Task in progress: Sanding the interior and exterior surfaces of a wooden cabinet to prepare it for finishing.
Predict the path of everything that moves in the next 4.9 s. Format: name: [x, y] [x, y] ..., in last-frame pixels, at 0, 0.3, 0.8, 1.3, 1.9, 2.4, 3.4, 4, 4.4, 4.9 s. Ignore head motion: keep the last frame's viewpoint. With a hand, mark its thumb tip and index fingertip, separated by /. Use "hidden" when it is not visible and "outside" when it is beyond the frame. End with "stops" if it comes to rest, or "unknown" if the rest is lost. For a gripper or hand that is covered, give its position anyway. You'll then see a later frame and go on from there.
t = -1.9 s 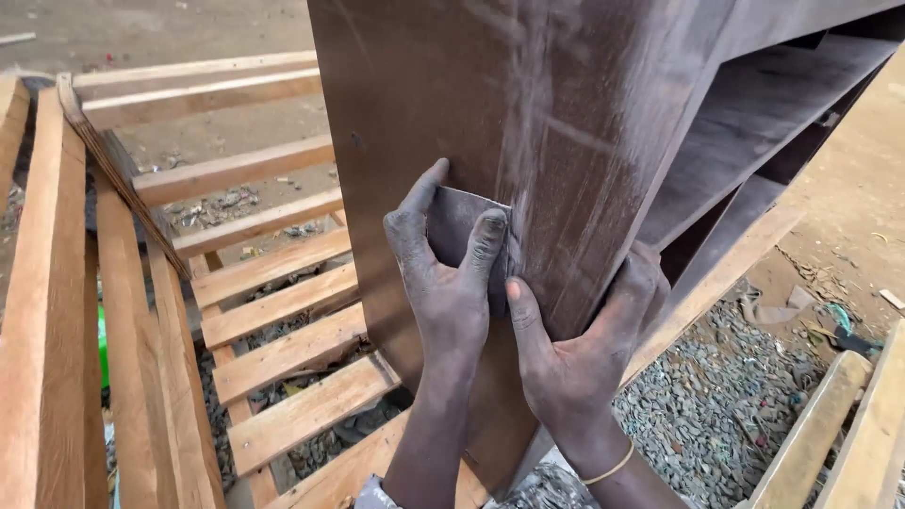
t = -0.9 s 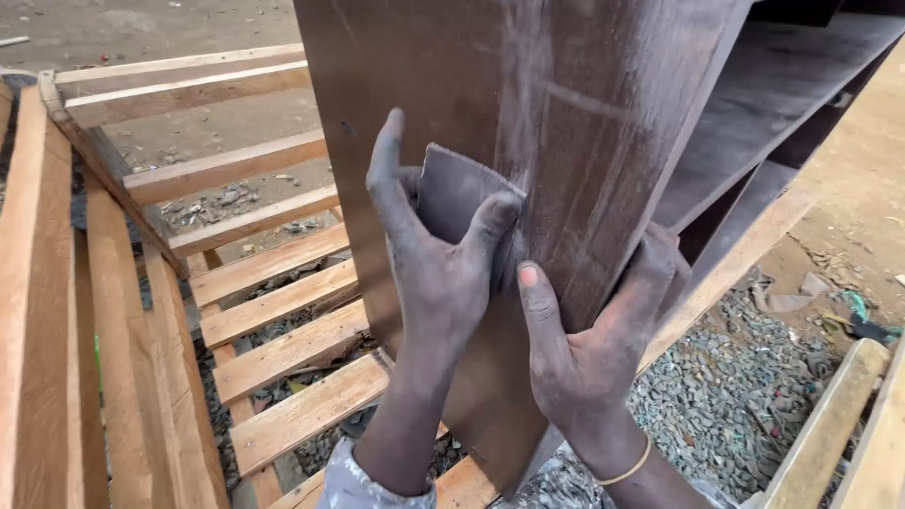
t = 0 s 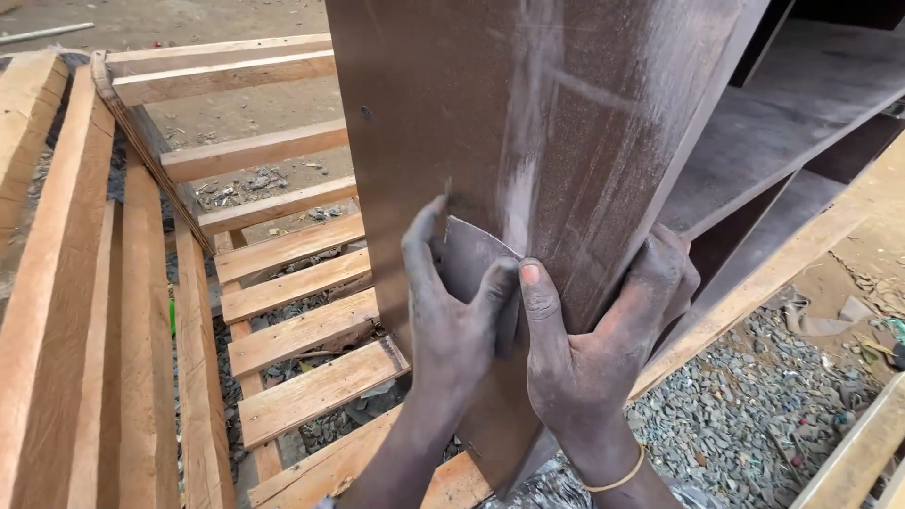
small grey sandpaper piece: [479, 269] [469, 248] [459, 202] [474, 206] [475, 207] [472, 81] [381, 147] [384, 165] [375, 141] [371, 136]
left hand: [507, 245]/[433, 182] [505, 231]/[429, 163] [501, 208]/[411, 139] [511, 206]/[428, 135] [508, 210]/[419, 142] [512, 65]/[401, 6] [348, 111]/[333, 112] [354, 119]/[336, 135] [347, 105]/[331, 132] [341, 97]/[332, 131]
right hand: [528, 263]/[615, 220] [527, 264]/[617, 223] [524, 261]/[613, 222] [534, 262]/[621, 221] [595, 274]/[619, 213] [634, 290]/[625, 222] [420, 334]/[406, 250] [441, 362]/[413, 288] stops

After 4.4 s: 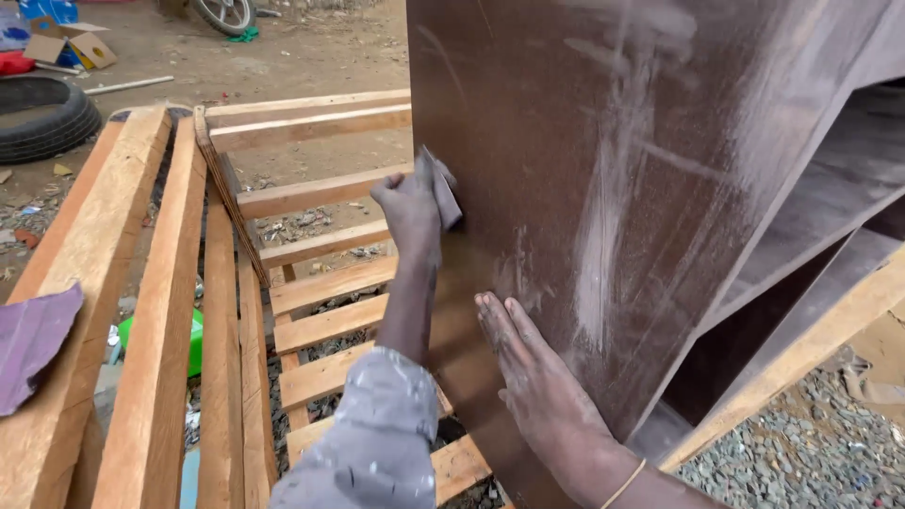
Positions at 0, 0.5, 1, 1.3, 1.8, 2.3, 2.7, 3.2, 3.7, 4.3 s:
small grey sandpaper piece: [443, 191] [441, 186] [435, 178] [451, 194] [450, 199] [444, 214] [421, 176] [422, 202] [435, 406] [420, 386]
left hand: [423, 160]/[402, 182] [420, 153]/[404, 180] [414, 141]/[394, 168] [421, 150]/[402, 173] [422, 147]/[405, 169] [425, 167]/[404, 166] [405, 153]/[374, 165] [412, 180]/[399, 182] [412, 398]/[410, 384] [432, 392]/[417, 375]
right hand: [500, 403]/[478, 329] [496, 405]/[475, 327] [489, 396]/[468, 319] [486, 407]/[474, 327] [474, 399]/[470, 316] [472, 409]/[470, 329] [474, 409]/[471, 327] [524, 490]/[500, 402] outside/[495, 451] outside

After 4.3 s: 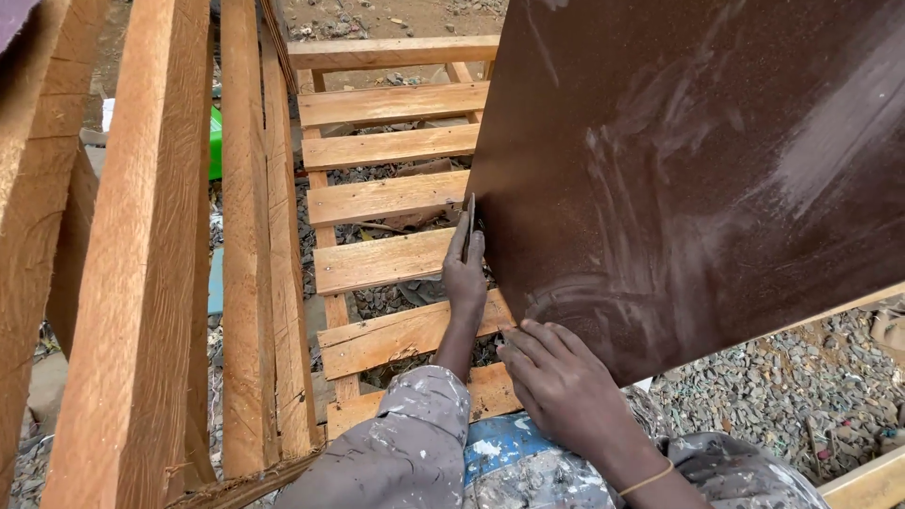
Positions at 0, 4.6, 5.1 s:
small grey sandpaper piece: [468, 228] [480, 230] [469, 200]
left hand: [481, 236]/[466, 216] [465, 226]/[460, 226] [466, 257]/[467, 220]
right hand: [517, 377]/[511, 354] [499, 381]/[496, 333] [494, 373]/[493, 332]

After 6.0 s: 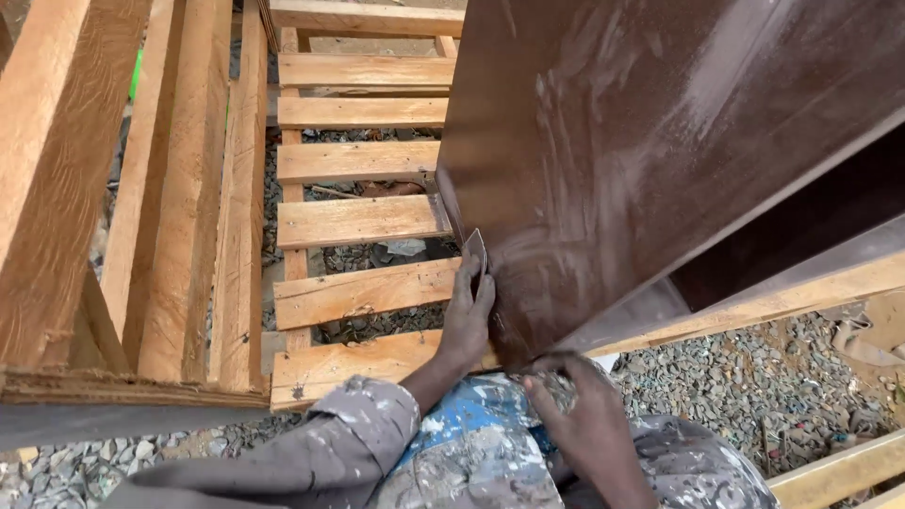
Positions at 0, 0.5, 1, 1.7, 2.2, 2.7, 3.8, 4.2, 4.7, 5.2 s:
small grey sandpaper piece: [477, 262] [497, 317] [513, 349] [493, 323] [476, 296] [495, 322] [470, 320] [476, 317] [485, 339] [481, 343]
left hand: [486, 277]/[470, 251] [495, 325]/[484, 302] [518, 350]/[496, 316] [489, 330]/[474, 303] [461, 301]/[459, 280] [483, 313]/[471, 287] [477, 305]/[444, 293] [475, 306]/[454, 277] [487, 314]/[469, 305] [480, 328]/[456, 302]
right hand: [517, 387]/[534, 368] [512, 343]/[533, 381] [517, 360]/[510, 339] [542, 368]/[524, 324] [547, 355]/[533, 317] [559, 356]/[535, 322] [516, 351]/[535, 377] [512, 354]/[534, 375] [518, 348]/[534, 368] [516, 345]/[536, 368]

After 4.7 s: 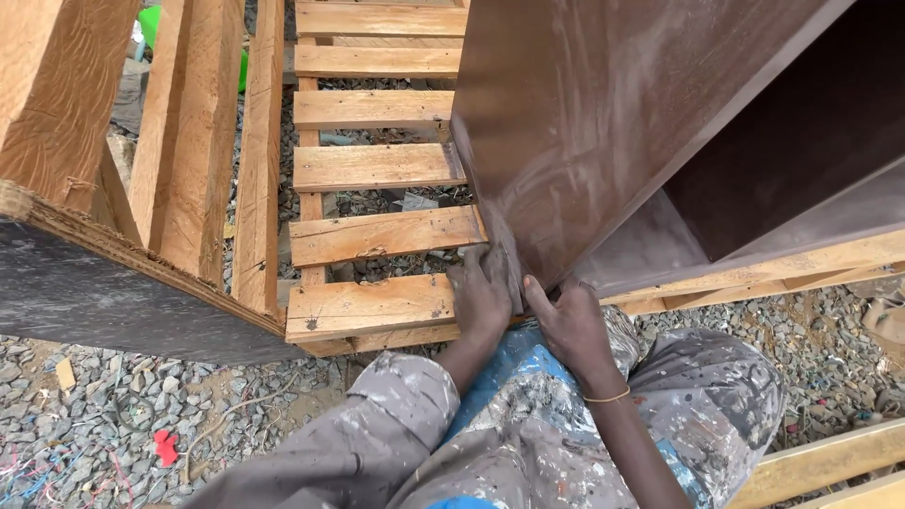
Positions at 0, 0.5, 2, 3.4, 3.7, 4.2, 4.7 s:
small grey sandpaper piece: [499, 276] [494, 277] [501, 259] [522, 280] [505, 244] [477, 254] [508, 278]
left hand: [502, 249]/[484, 243] [494, 262]/[471, 236] [499, 260]/[490, 239] [508, 278]/[503, 255] [519, 249]/[496, 222] [474, 254]/[473, 236] [519, 289]/[508, 248]
right hand: [531, 277]/[547, 301] [529, 274]/[549, 301] [525, 268]/[535, 276] [519, 258]/[531, 277] [521, 266]/[536, 281] [529, 278]/[539, 285] [530, 272]/[535, 271]

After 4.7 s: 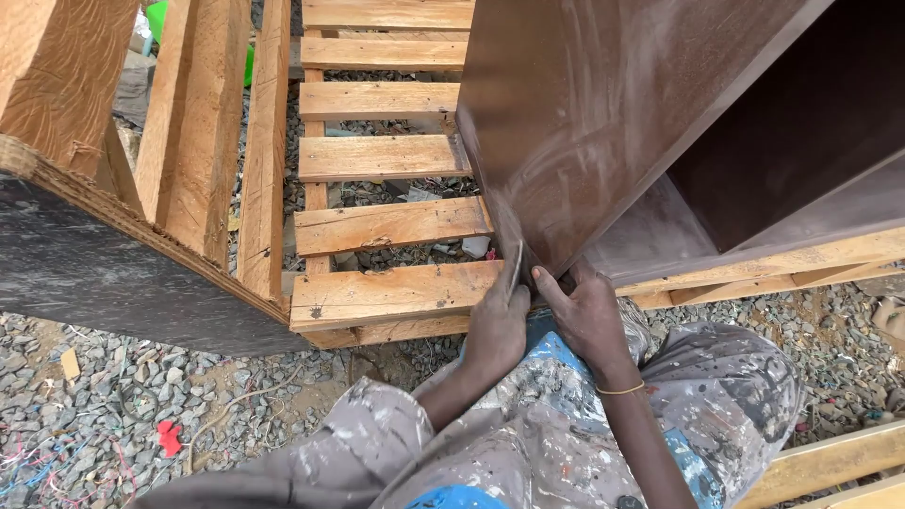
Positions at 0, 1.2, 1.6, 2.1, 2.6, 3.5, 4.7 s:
small grey sandpaper piece: [515, 273] [525, 279] [499, 240] [470, 177] [478, 158] [450, 238] hidden
left hand: [526, 284]/[514, 244] [531, 287]/[522, 251] [515, 246]/[502, 219] [482, 179]/[477, 168] [488, 161]/[480, 143] [478, 267]/[479, 223] unknown
right hand: [537, 267]/[542, 267] [537, 289]/[537, 276] [546, 297]/[537, 265] [541, 273]/[536, 263] [541, 275]/[550, 278] [564, 293]/[581, 250] outside

